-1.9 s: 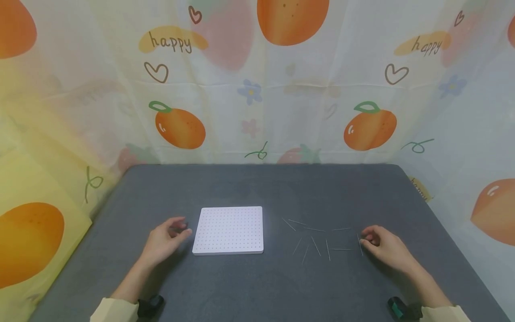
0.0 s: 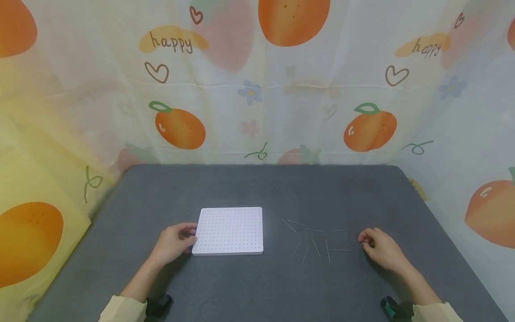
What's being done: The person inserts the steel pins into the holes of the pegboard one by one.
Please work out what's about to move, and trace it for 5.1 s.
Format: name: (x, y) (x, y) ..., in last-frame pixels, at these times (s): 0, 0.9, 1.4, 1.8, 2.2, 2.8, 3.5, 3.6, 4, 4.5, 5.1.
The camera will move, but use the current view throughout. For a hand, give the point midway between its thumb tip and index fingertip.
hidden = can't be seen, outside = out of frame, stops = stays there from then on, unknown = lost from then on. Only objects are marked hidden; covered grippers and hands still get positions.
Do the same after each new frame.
thin steel pin: (359, 241) (356, 241) (355, 242) (357, 241) (357, 229) (339, 219) (307, 208) (303, 207) (290, 209) (273, 212) (253, 216)
right hand: (356, 242) (353, 243) (353, 243) (355, 241) (354, 229) (336, 219) (304, 210) (300, 207) (287, 209) (270, 210) (250, 212)

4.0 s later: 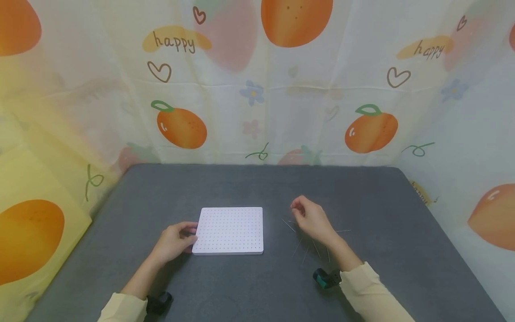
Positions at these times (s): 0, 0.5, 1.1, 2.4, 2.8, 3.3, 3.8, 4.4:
thin steel pin: (290, 209) (274, 212) (253, 216) (222, 226) (219, 229) stops
right hand: (287, 209) (271, 211) (251, 212) (219, 221) (216, 224) (216, 225) (215, 226) (235, 222)

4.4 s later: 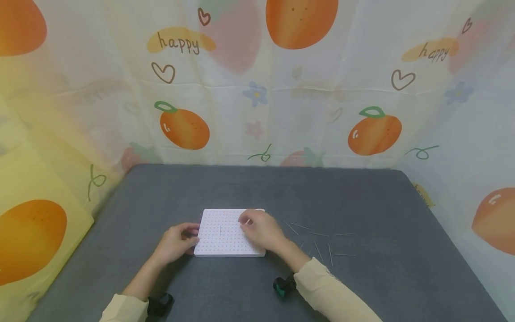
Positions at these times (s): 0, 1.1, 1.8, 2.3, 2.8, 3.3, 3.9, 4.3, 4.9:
right hand: (237, 223) (283, 212) (320, 217) (334, 224) (335, 230) (337, 233) stops

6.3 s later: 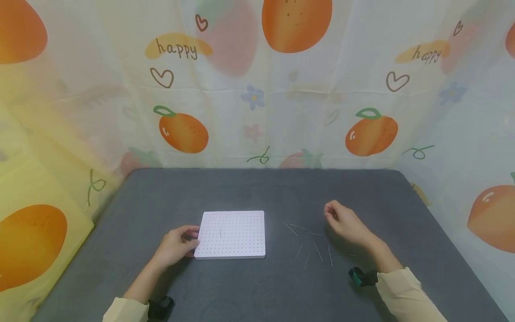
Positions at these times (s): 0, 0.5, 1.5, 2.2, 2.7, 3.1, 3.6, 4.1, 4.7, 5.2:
thin steel pin: (324, 215) (310, 217) (275, 220) (251, 223) (238, 225) (232, 227) (227, 225) stops
right hand: (320, 213) (306, 215) (271, 217) (248, 218) (235, 221) (229, 222) (226, 220) (224, 220) stops

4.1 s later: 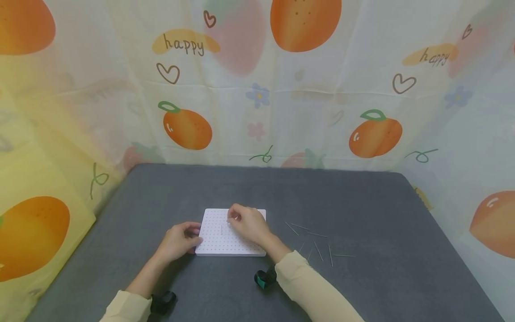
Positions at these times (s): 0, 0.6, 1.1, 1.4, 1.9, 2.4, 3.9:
right hand: (226, 218) (224, 220) (224, 221) (228, 220) (242, 214) (260, 209) (293, 224)

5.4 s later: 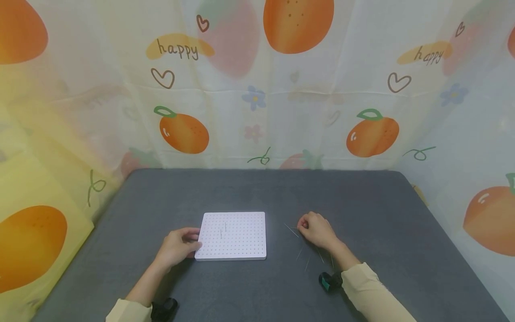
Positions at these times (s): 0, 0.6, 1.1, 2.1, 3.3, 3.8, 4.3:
thin steel pin: (297, 226) (296, 222) (290, 219) (273, 212) (245, 225) (236, 228) (231, 231)
right hand: (294, 227) (292, 221) (287, 217) (270, 210) (243, 219) (234, 223) (229, 226)

